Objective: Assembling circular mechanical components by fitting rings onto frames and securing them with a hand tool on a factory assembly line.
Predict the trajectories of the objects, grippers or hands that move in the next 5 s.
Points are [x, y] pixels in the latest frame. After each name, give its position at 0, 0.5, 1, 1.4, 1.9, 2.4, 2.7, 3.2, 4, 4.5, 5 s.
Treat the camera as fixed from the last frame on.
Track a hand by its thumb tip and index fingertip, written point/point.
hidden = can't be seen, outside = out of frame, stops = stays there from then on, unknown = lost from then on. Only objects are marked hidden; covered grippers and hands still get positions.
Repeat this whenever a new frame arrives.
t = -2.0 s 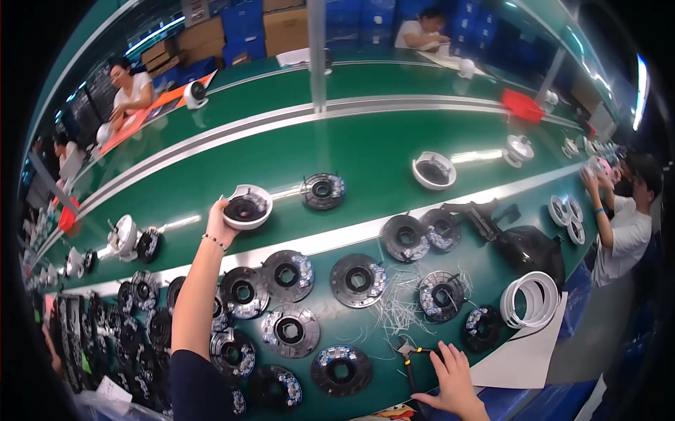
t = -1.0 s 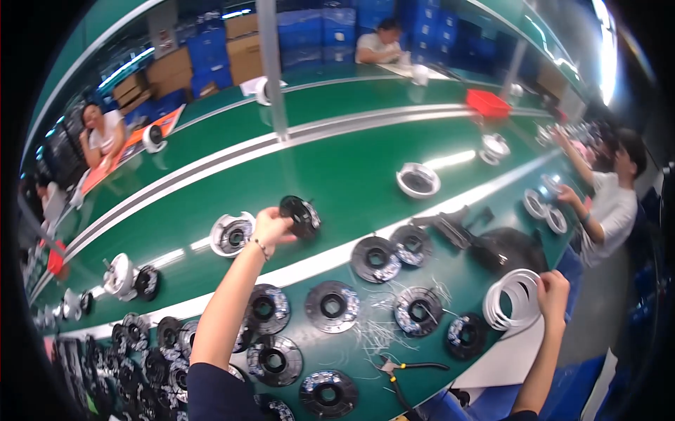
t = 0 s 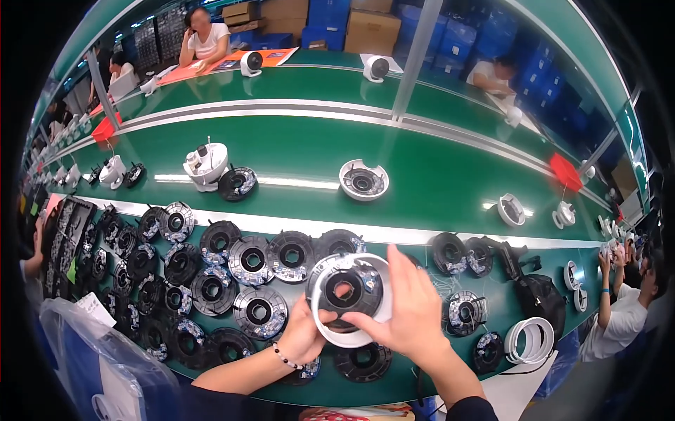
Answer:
black disc with circuit board: [346, 292] [335, 297] [327, 303] [318, 334] [329, 330] [333, 328] [338, 322] [341, 313] [243, 192] [313, 172] [313, 172]
white plastic ring: [351, 300] [355, 304] [359, 303] [324, 334] [339, 330] [340, 328] [338, 326] [341, 317] [244, 191] [313, 170] [313, 170]
left hand: [338, 316]/[334, 285] [327, 317]/[337, 289] [329, 331]/[323, 291] [268, 339]/[308, 308] [271, 325]/[320, 305] [274, 322]/[326, 301] [272, 315]/[335, 299] [288, 314]/[337, 297] [215, 181]/[231, 182] [299, 188]/[307, 171] [428, 266]/[443, 262]
right hand: [353, 315]/[398, 247] [337, 349]/[385, 251] [352, 342]/[386, 255] [318, 374]/[352, 281] [324, 374]/[368, 287] [322, 373]/[369, 289] [320, 370]/[370, 287] [313, 355]/[374, 285] [421, 385]/[458, 350] [457, 384]/[485, 360] [486, 378]/[513, 359]

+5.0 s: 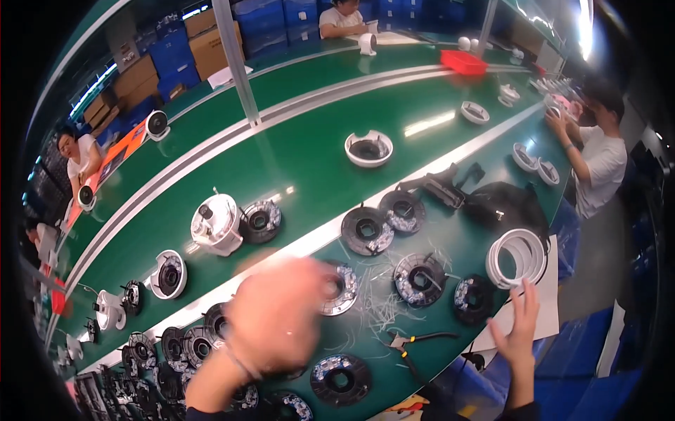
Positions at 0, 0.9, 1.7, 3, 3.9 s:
yellow and black cutting pliers: [407, 346] [410, 303] [279, 196] [437, 364] [413, 365]
black disc with circuit board: [260, 221] [260, 221] [260, 221] [260, 221] [335, 263]
left hand: [295, 314]/[307, 302] [220, 202]/[226, 189] [255, 189]/[250, 188] [335, 205]/[356, 190] [336, 258]/[357, 248]
right hand: [487, 325]/[504, 294] [428, 335]/[423, 296] [296, 217]/[302, 196] [443, 382]/[444, 351] [541, 282]/[537, 266]

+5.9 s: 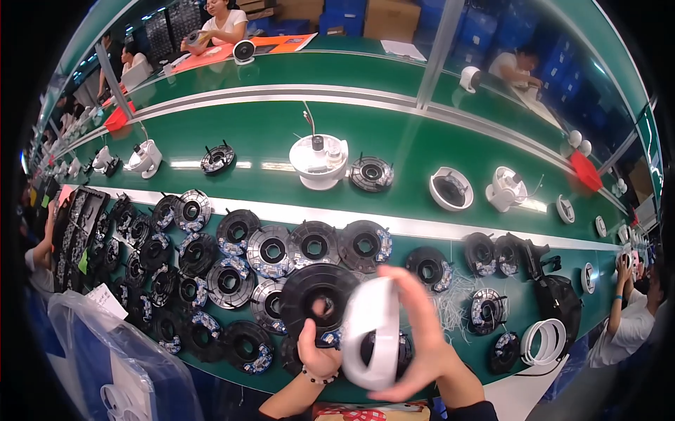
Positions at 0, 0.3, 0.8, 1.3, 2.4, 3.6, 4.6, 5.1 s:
yellow and black cutting pliers: [442, 357] [442, 357] [442, 357] [442, 357] [442, 357] [442, 357] [511, 169] [460, 153]
black disc with circuit board: [320, 305] [341, 318] [346, 332] [347, 323] [366, 321] [384, 188] [432, 168] [432, 168]
white plastic ring: [371, 333] [397, 326] [355, 328] [369, 326] [356, 328] [357, 185] [392, 175] [392, 175]
left hand: [307, 324]/[325, 297] [343, 327]/[282, 294] [287, 337]/[340, 303] [321, 339]/[341, 286] [305, 310]/[358, 290] [332, 158]/[355, 169] [427, 151]/[427, 151] [436, 145]/[434, 143]
right hand: [378, 382]/[395, 278] [423, 355]/[397, 289] [344, 372]/[383, 280] [359, 363]/[396, 285] [341, 364]/[388, 290] [421, 389]/[453, 354] [534, 205]/[529, 164] [488, 170]/[473, 148]

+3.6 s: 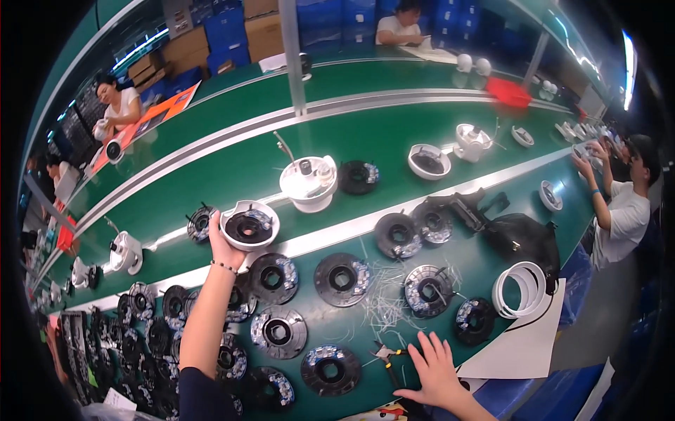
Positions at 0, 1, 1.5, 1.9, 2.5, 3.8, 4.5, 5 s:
yellow and black cutting pliers: [392, 360] [376, 140] [339, 145] [338, 147] [394, 389] [360, 374] stops
black disc with circuit board: [249, 226] [278, 188] stops
white plastic ring: [250, 225] [265, 210] stops
black disc with circuit board: [359, 176] [359, 176] [359, 176] [359, 176] [393, 173] [275, 405] [320, 389] [305, 369]
white plastic ring: [520, 289] [520, 289] [520, 289] [520, 289] [520, 289] [502, 328] outside [294, 403]
left hand: [218, 211]/[245, 210] [309, 159]/[310, 159] [316, 150]/[314, 148] [303, 148]/[302, 147] [383, 175]/[386, 173] outside/[235, 410] [251, 416]/[244, 408] [202, 390]/[205, 356]
right hand: [395, 391]/[412, 347] [422, 163]/[393, 125] [375, 148]/[350, 134] [373, 151]/[350, 135] outside/[418, 379] [529, 320]/[535, 314] [325, 412]/[317, 420] [262, 389]/[263, 387]

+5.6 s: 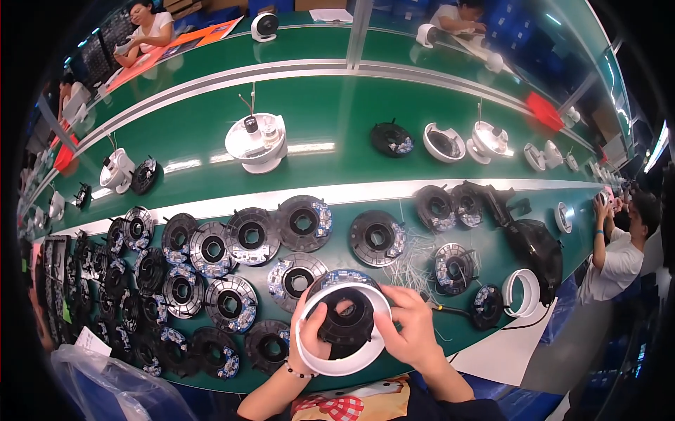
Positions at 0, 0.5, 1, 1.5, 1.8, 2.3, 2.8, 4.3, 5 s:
black disc with circuit board: [345, 310] [347, 345] [345, 314] [349, 323] [356, 344] [340, 334] [349, 318] [357, 313] [359, 307]
white plastic ring: [343, 328] [347, 365] [341, 354] [364, 317] [354, 321] [391, 308] [370, 323] [365, 315] [358, 314]
left hand: [323, 303]/[326, 283] [337, 332]/[337, 305] [330, 314]/[331, 284] [306, 300]/[348, 286] [316, 313]/[354, 293] [294, 319]/[343, 293] [300, 308]/[350, 281] [306, 299]/[349, 276] [298, 290]/[357, 283]
right hand: [377, 323]/[383, 313] [371, 397]/[328, 324] [354, 389]/[352, 308] [375, 364]/[377, 263] [364, 368]/[367, 269] [399, 362]/[422, 257] [360, 365]/[401, 279] [360, 362]/[386, 271] [359, 359]/[386, 264]

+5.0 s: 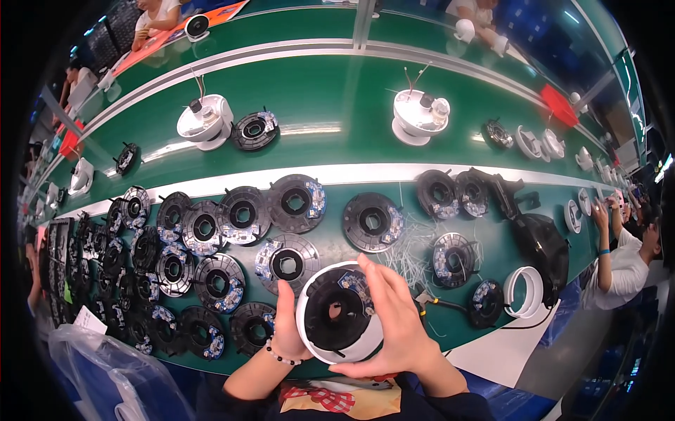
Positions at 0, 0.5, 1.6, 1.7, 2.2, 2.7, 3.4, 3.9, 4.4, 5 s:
yellow and black cutting pliers: [430, 303] [430, 303] [430, 303] [430, 303] [430, 303] [430, 303] [381, 314] [408, 362] [435, 405] [431, 383]
black disc with circuit board: [337, 309] [426, 220] [444, 115] stops
white plastic ring: [340, 314] [423, 221] [443, 115] stops
black disc with circuit board: [497, 134] [497, 134] [522, 143] [519, 153] [470, 348] [492, 254] [484, 263] stops
black disc with circuit board: [255, 131] [255, 131] [275, 123] [272, 120] [331, 291] [372, 280] [350, 294] stops
white camera housing with wires: [420, 116] [420, 116] [420, 116] [420, 116] [420, 116] [420, 116] [480, 119] [518, 143] [388, 325] [373, 346]
left hand: [278, 279]/[347, 274] [375, 188]/[410, 176] [271, 122]/[281, 111] [264, 116]/[275, 107] [321, 323]/[344, 314] [371, 288]/[381, 269] [479, 133]/[475, 130] [502, 157]/[508, 147] [337, 358]/[345, 356] [326, 343]/[341, 342]
right hand: [339, 359]/[377, 261] [432, 308]/[503, 226] [530, 168]/[529, 159] [532, 179]/[531, 166] [437, 376]/[441, 369] [463, 273]/[468, 271] [373, 350]/[402, 307] [400, 363]/[411, 342] outside/[430, 389] [437, 402]/[446, 362]

